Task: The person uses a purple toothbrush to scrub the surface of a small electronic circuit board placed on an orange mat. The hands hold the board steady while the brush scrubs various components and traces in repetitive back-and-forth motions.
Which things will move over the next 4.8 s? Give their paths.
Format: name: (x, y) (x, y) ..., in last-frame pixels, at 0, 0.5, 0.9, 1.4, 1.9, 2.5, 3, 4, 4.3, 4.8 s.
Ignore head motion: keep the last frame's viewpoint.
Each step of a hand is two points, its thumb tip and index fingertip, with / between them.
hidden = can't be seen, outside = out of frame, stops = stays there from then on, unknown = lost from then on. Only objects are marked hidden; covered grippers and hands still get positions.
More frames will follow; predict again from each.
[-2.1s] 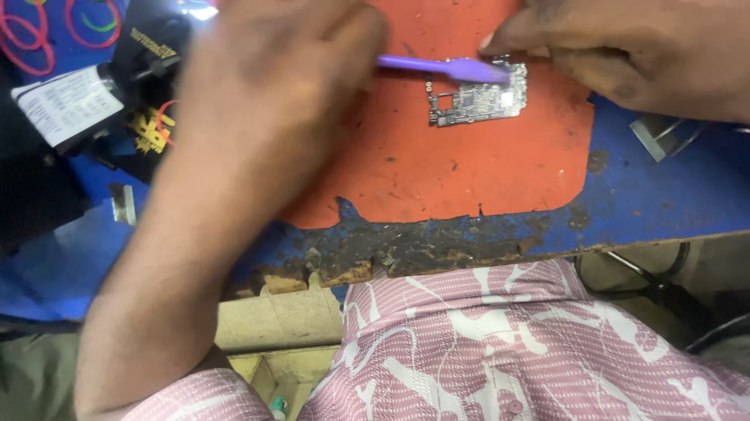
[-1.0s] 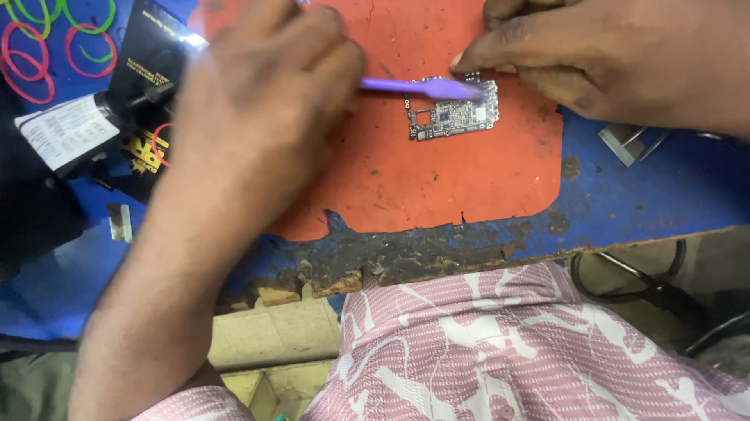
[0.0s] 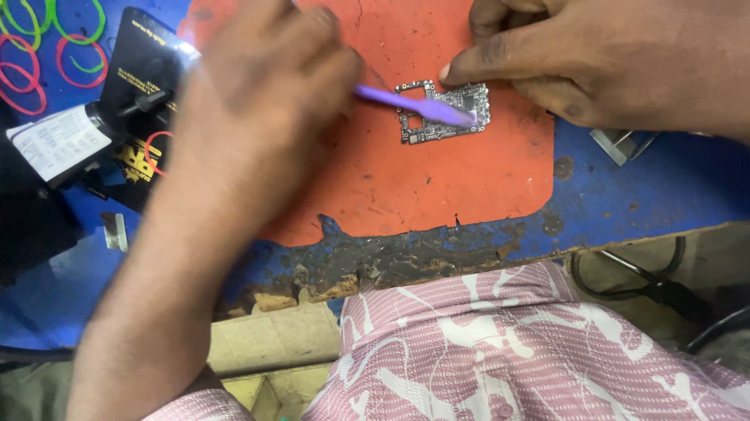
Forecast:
purple toothbrush: (363, 91) (386, 112) (362, 90) (379, 102) (343, 82) (338, 78) (359, 86) (388, 98) (381, 92) (374, 90)
left hand: (322, 99)/(318, 95) (340, 104)/(336, 100) (324, 95)/(326, 90) (330, 108)/(330, 103) (314, 105)/(313, 95) (320, 98)/(313, 92) (327, 102)/(321, 94) (353, 110)/(344, 104) (344, 102)/(342, 96) (329, 101)/(328, 96)
right hand: (497, 89)/(450, 74) (503, 87)/(451, 75) (499, 88)/(448, 80) (494, 94)/(447, 83) (495, 82)/(450, 77) (496, 83)/(452, 62) (501, 86)/(458, 64) (495, 89)/(461, 73) (503, 86)/(465, 68) (504, 84)/(465, 67)

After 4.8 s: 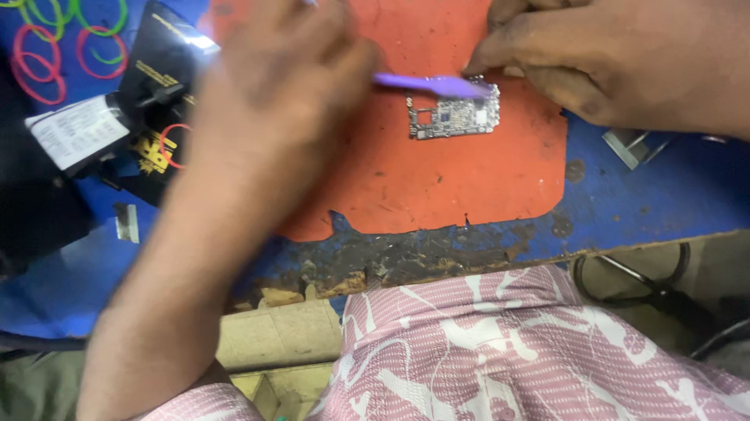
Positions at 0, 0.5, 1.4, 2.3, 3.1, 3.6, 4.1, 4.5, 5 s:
purple toothbrush: (382, 80) (392, 92) (397, 111) (413, 120) (584, 120) (454, 18) (525, 43) (512, 46) (490, 64)
small circuit board: (454, 111) (446, 103) (445, 107) (449, 91) (461, 90) (436, 92) stops
left hand: (336, 90)/(335, 85) (331, 87)/(333, 85) (348, 102)/(348, 95) (374, 115)/(376, 104) (461, 156)/(428, 55) (425, 137)/(394, 66) (417, 147)/(384, 88) (413, 145)/(384, 89) (413, 144)/(377, 86)
right hand: (516, 74)/(475, 57) (515, 66)/(470, 54) (510, 72)/(470, 58) (514, 69)/(471, 56) (537, 138)/(516, 108) (553, 33)/(538, 31) (553, 68)/(538, 51) (546, 59)/(528, 48) (541, 71)/(517, 57)

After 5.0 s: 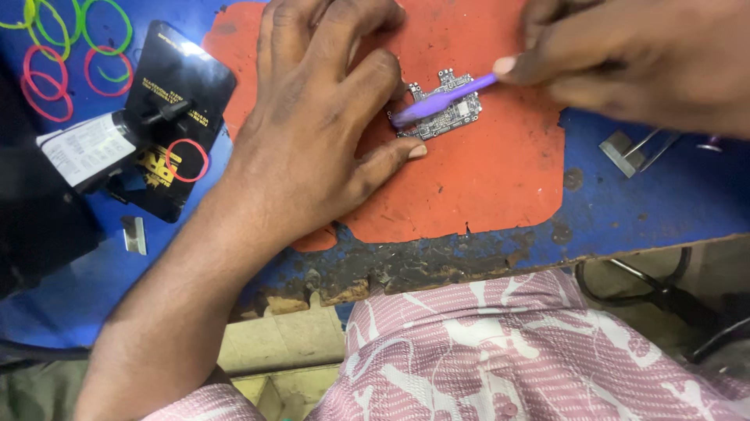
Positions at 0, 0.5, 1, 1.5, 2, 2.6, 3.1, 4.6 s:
purple toothbrush: (491, 78) (538, 48) (493, 69) (530, 53) (492, 74) (517, 72) (515, 69) (535, 51)
right hand: (542, 86)/(518, 73) (545, 76)/(529, 67) (560, 74)/(536, 63) (554, 75)/(528, 61) (558, 85)/(536, 71) (572, 87)/(545, 71) (560, 84)/(531, 70) (570, 73)/(541, 58)

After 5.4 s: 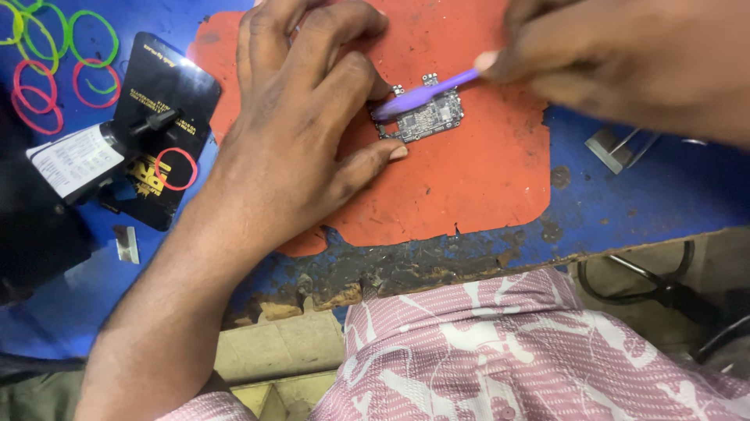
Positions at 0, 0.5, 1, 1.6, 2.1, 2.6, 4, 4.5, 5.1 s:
purple toothbrush: (472, 74) (503, 59) (494, 61) (527, 53) (470, 74) (509, 59) (525, 63) (479, 81) (522, 60)
right hand: (531, 81)/(519, 71) (546, 72)/(521, 61) (546, 72)/(521, 64) (552, 63)/(530, 53) (542, 85)/(514, 69) (530, 81)/(503, 67) (559, 75)/(528, 65) (537, 93)/(521, 82) (545, 74)/(521, 63)

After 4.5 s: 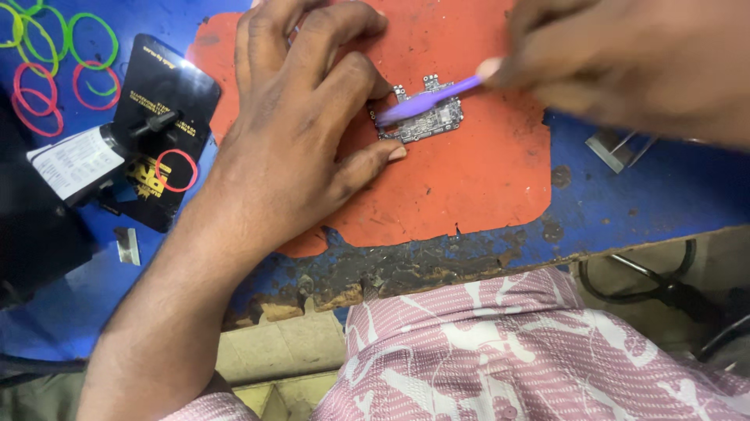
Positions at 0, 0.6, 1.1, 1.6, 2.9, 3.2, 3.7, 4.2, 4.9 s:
purple toothbrush: (476, 81) (518, 59) (468, 76) (527, 52) (522, 53) (533, 48) (470, 74) (528, 55) (531, 52)
right hand: (534, 91)/(518, 81) (542, 73)/(518, 61) (538, 83)/(524, 77) (558, 63)/(528, 57) (545, 75)/(518, 66) (540, 79)/(526, 67) (543, 85)/(515, 72) (551, 69)/(520, 64) (556, 70)/(525, 64)

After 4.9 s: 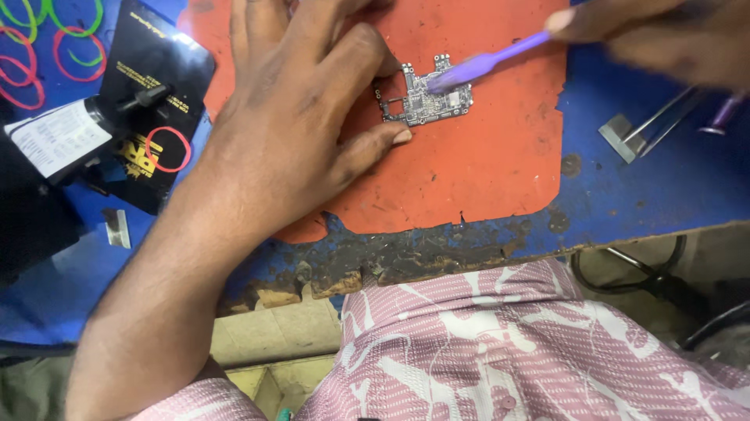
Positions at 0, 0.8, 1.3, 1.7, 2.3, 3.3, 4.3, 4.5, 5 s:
purple toothbrush: (540, 39) (470, 82) (543, 59) (495, 80) (552, 46) (509, 84) (507, 68) (543, 50) (478, 75)
small circuit board: (427, 96) (421, 101) (422, 107) (413, 108) (418, 104) (424, 104) (427, 109) (422, 104) (418, 109)
left hand: (395, 144)/(374, 79) (395, 148)/(374, 84) (396, 152)/(371, 91) (390, 153)/(365, 96) (389, 157)/(363, 92) (355, 111)/(364, 97) (356, 110)/(367, 94) (379, 141)/(364, 92) (380, 149)/(366, 88)
right hand: (565, 58)/(533, 52) (556, 84)/(528, 73) (561, 71)/(533, 68) (559, 77)/(539, 75) (535, 77)/(513, 72) (554, 91)/(525, 91) (535, 75)/(520, 68) stops

